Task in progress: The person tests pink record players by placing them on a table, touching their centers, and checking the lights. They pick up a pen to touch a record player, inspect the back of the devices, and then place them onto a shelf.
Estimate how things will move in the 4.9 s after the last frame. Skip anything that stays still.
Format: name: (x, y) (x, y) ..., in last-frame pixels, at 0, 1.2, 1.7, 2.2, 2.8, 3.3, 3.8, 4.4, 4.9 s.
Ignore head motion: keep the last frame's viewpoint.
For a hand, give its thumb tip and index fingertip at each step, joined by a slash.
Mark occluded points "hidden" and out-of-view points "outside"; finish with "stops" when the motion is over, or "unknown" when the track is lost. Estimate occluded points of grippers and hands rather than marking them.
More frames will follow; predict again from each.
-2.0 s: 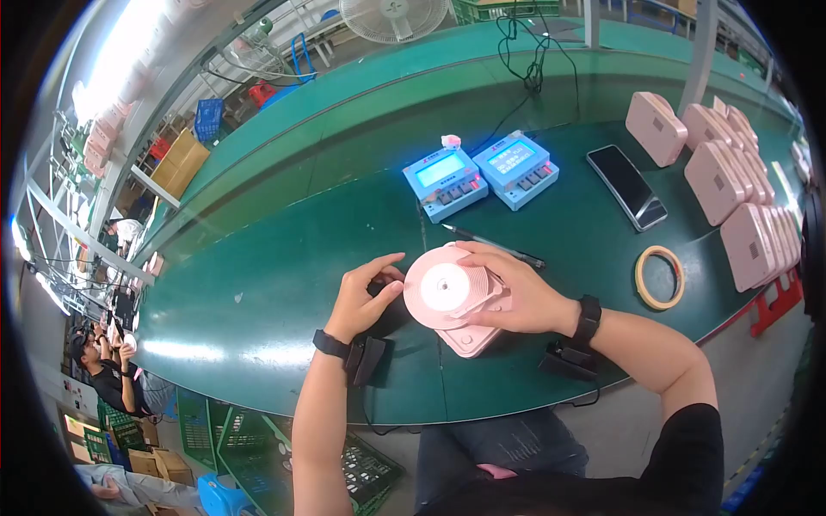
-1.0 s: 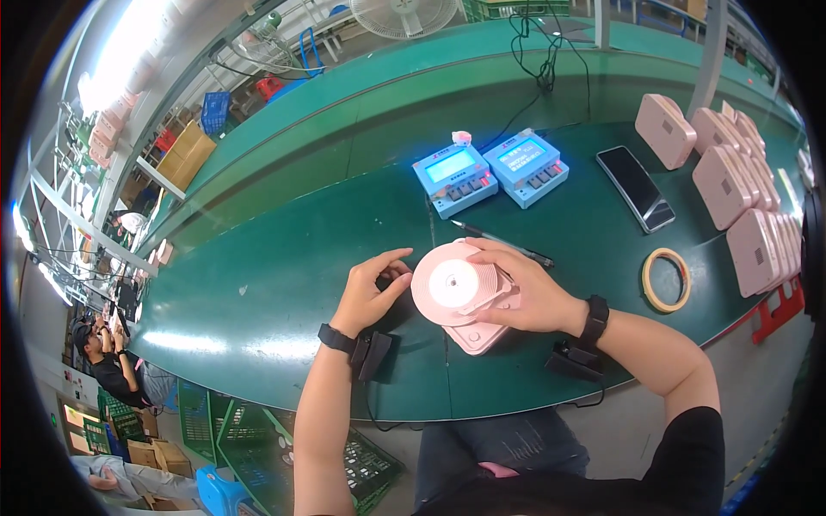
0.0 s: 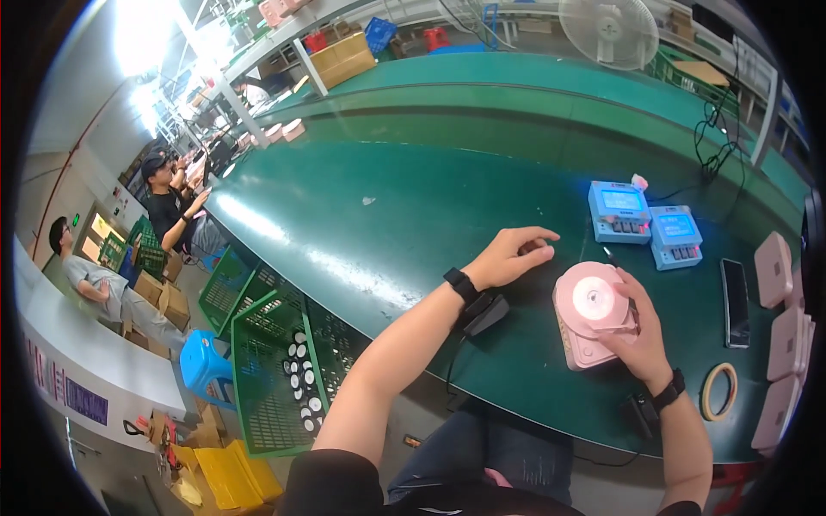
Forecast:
pen with black grip: (612, 258) (612, 258) (612, 258) (612, 258) (612, 258) (612, 258) (612, 258) (645, 291) (677, 259)
left hand: (546, 252)/(554, 238) (510, 212)/(520, 214) (511, 213)/(521, 214) (512, 213)/(522, 214) (521, 217)/(529, 215) (530, 216)/(535, 213) (533, 222)/(536, 218) (532, 227)/(535, 221) (526, 228)/(531, 222)

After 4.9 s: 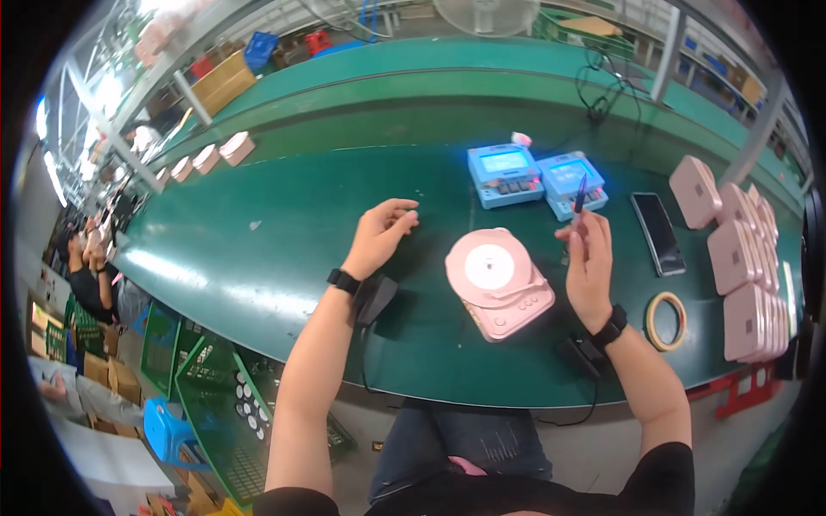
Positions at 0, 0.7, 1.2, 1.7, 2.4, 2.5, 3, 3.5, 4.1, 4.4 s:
pen with black grip: (578, 209) (570, 200) (571, 188) (585, 217) (563, 249) (562, 249) (566, 240) (545, 248) (477, 195) (480, 221)
left hand: (411, 216)/(416, 208) (421, 216)/(423, 205) (428, 213)/(428, 203) (416, 220)/(419, 209) (412, 221)/(415, 210) (411, 221)/(415, 210) (411, 224)/(414, 213) (510, 249)/(524, 229) (473, 205)/(465, 204) (457, 227)/(445, 229)
right hand: (571, 233)/(572, 213) (560, 235)/(559, 222) (568, 231)/(564, 226) (560, 234)/(556, 236) (555, 241)/(547, 234) (552, 242)/(547, 231) (562, 236)/(550, 228) (539, 251)/(539, 237) (533, 235)/(530, 218) (539, 229)/(522, 223)

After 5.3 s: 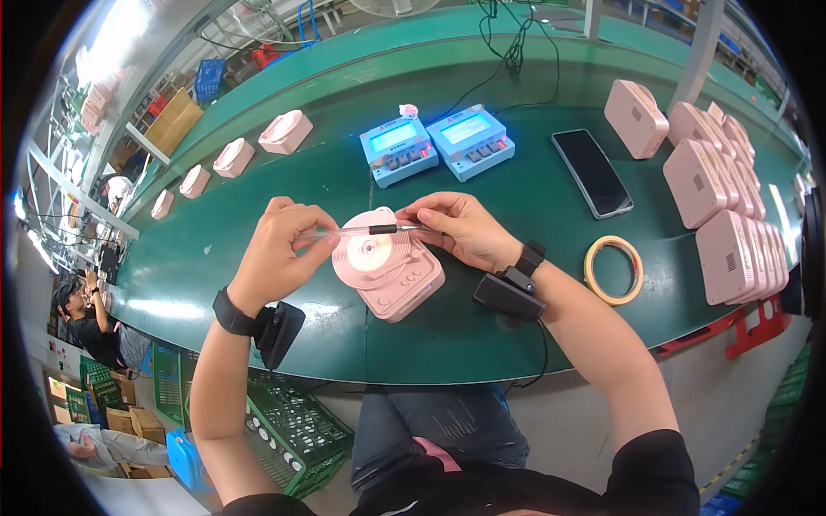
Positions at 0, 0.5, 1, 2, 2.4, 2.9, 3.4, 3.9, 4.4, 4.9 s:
pen with black grip: (369, 231) (386, 244) (403, 246) (427, 197) (444, 196) (449, 217) stops
pink record player: (285, 132) (285, 132) (285, 132) (285, 132) (370, 100) (306, 123) (277, 231) (286, 228) stops
left hand: (331, 240)/(326, 236) (353, 252)/(351, 245) (370, 258)/(372, 254) (358, 161)/(355, 138) (380, 120)/(352, 92) (313, 152)/(299, 103) (297, 262)/(273, 202) (307, 254)/(278, 201) stops
right hand: (419, 211)/(405, 208) (419, 215)/(402, 209) (462, 163)/(394, 191) (440, 222)/(439, 213) (466, 211)/(466, 192) (458, 214)/(459, 187) (421, 283)/(399, 211) (427, 277)/(399, 211) (415, 284)/(394, 214) (407, 288)/(377, 232)

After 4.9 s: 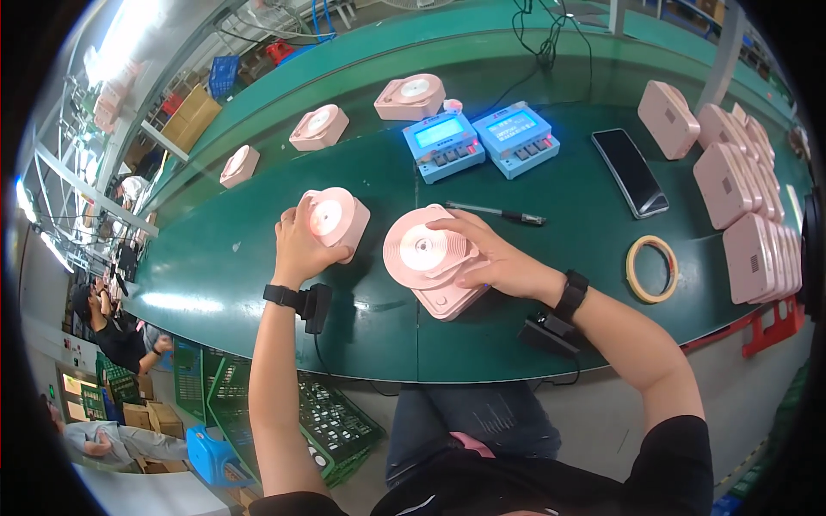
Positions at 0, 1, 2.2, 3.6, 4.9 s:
pink record player: (436, 261) (421, 262) (436, 258) (435, 260) (458, 249)
pink record player: (410, 98) (491, 92) (258, 226) stops
pink record player: (319, 126) (319, 126) (319, 126) (319, 126) (424, 46)
left hand: (344, 251)/(311, 195) (464, 94)/(443, 93) (280, 233)/(247, 219) (279, 231)/(244, 219) (444, 64)/(405, 60)
right hand: (462, 284)/(432, 227) (428, 334)/(429, 319) (456, 322)/(458, 308) (454, 324)/(454, 307) (460, 323)/(442, 296)

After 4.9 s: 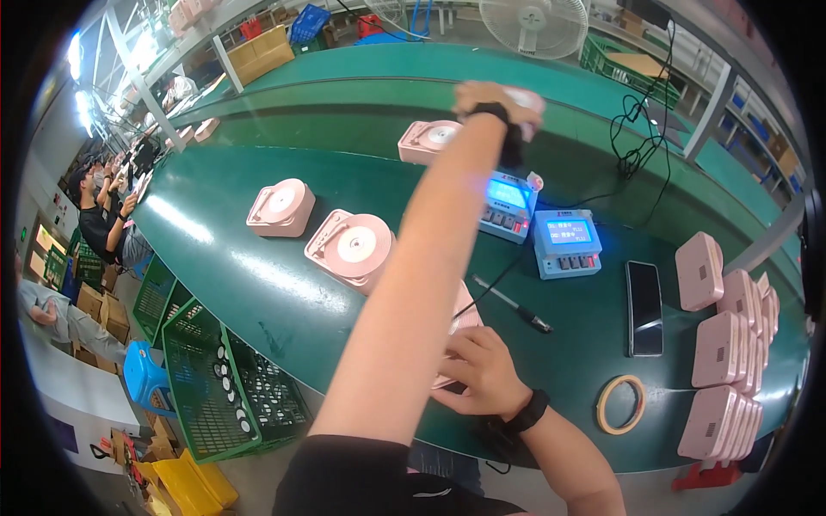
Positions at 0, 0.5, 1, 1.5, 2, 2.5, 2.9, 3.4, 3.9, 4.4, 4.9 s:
pink record player: (462, 322) (449, 342) (448, 348) (481, 323) (520, 325) (512, 313) (613, 277) (689, 284) (688, 271) (688, 225) (695, 211)
pink record player: (516, 110) (367, 168) (361, 168) stops
pink record player: (429, 141) (429, 141) (429, 141) (429, 141) (572, 166) (557, 135) (253, 226) (269, 313) (286, 304) (287, 288) (288, 284)
pink record player: (698, 271) (698, 271) (698, 271) (698, 271) (698, 271) (698, 271) (698, 271) (698, 271) (714, 264) (701, 215) (709, 205)
left hand: (523, 130)/(487, 106) (376, 181)/(344, 156) (373, 183)/(339, 154) (388, 168)/(350, 143) (554, 186)/(520, 170) (512, 113)/(498, 125) (253, 233)/(246, 187) (281, 326)/(258, 267) (304, 324)/(274, 268) (304, 314)/(271, 257) (306, 314)/(271, 256)
right hand: (436, 387)/(431, 361) (433, 388)/(431, 365) (444, 387)/(445, 370) (459, 364)/(460, 327) (445, 359)/(461, 310) (460, 342)/(483, 304) (612, 271)/(611, 258) (706, 272)/(703, 282) (691, 275)/(723, 258) (699, 224)/(717, 211) (710, 215)/(726, 202)

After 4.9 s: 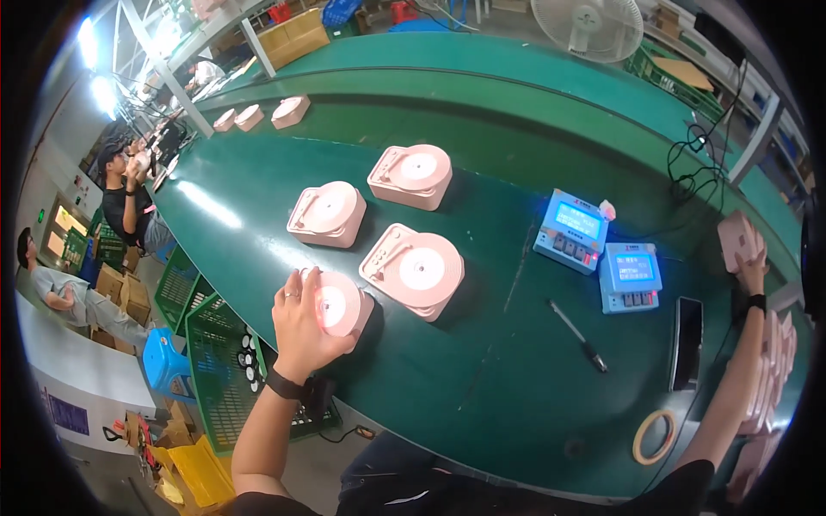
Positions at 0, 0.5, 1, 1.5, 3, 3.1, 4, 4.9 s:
pink record player: (736, 241) (759, 282) (759, 282) (759, 282) (759, 282) (759, 282) (759, 282) hidden
pink record player: (413, 271) (413, 271) (441, 301) (477, 345) (483, 356) (483, 355) (484, 356) (506, 364)
pink record player: (410, 175) (410, 175) (410, 175) (410, 175) (410, 175) (410, 175) (412, 329) (433, 341)
pink record player: (336, 310) (490, 438) (548, 448) (550, 395) (613, 378) stops
pink record player: (749, 236) (771, 290) (771, 290) (771, 290) hidden hidden hidden hidden
left hand: (350, 334)/(312, 271) (401, 443)/(416, 355) (425, 339)/(431, 264) (439, 396)/(441, 326) (380, 390)/(363, 313) (382, 386)/(364, 307) (393, 380)/(375, 285) (401, 379)/(380, 299)
right hand: (748, 246)/(764, 235) (459, 472)/(508, 405) (508, 473)/(579, 415) (521, 440)/(562, 393) (499, 393)/(521, 354) (499, 394)/(520, 354) (487, 394)/(506, 356) (471, 413)/(483, 407)

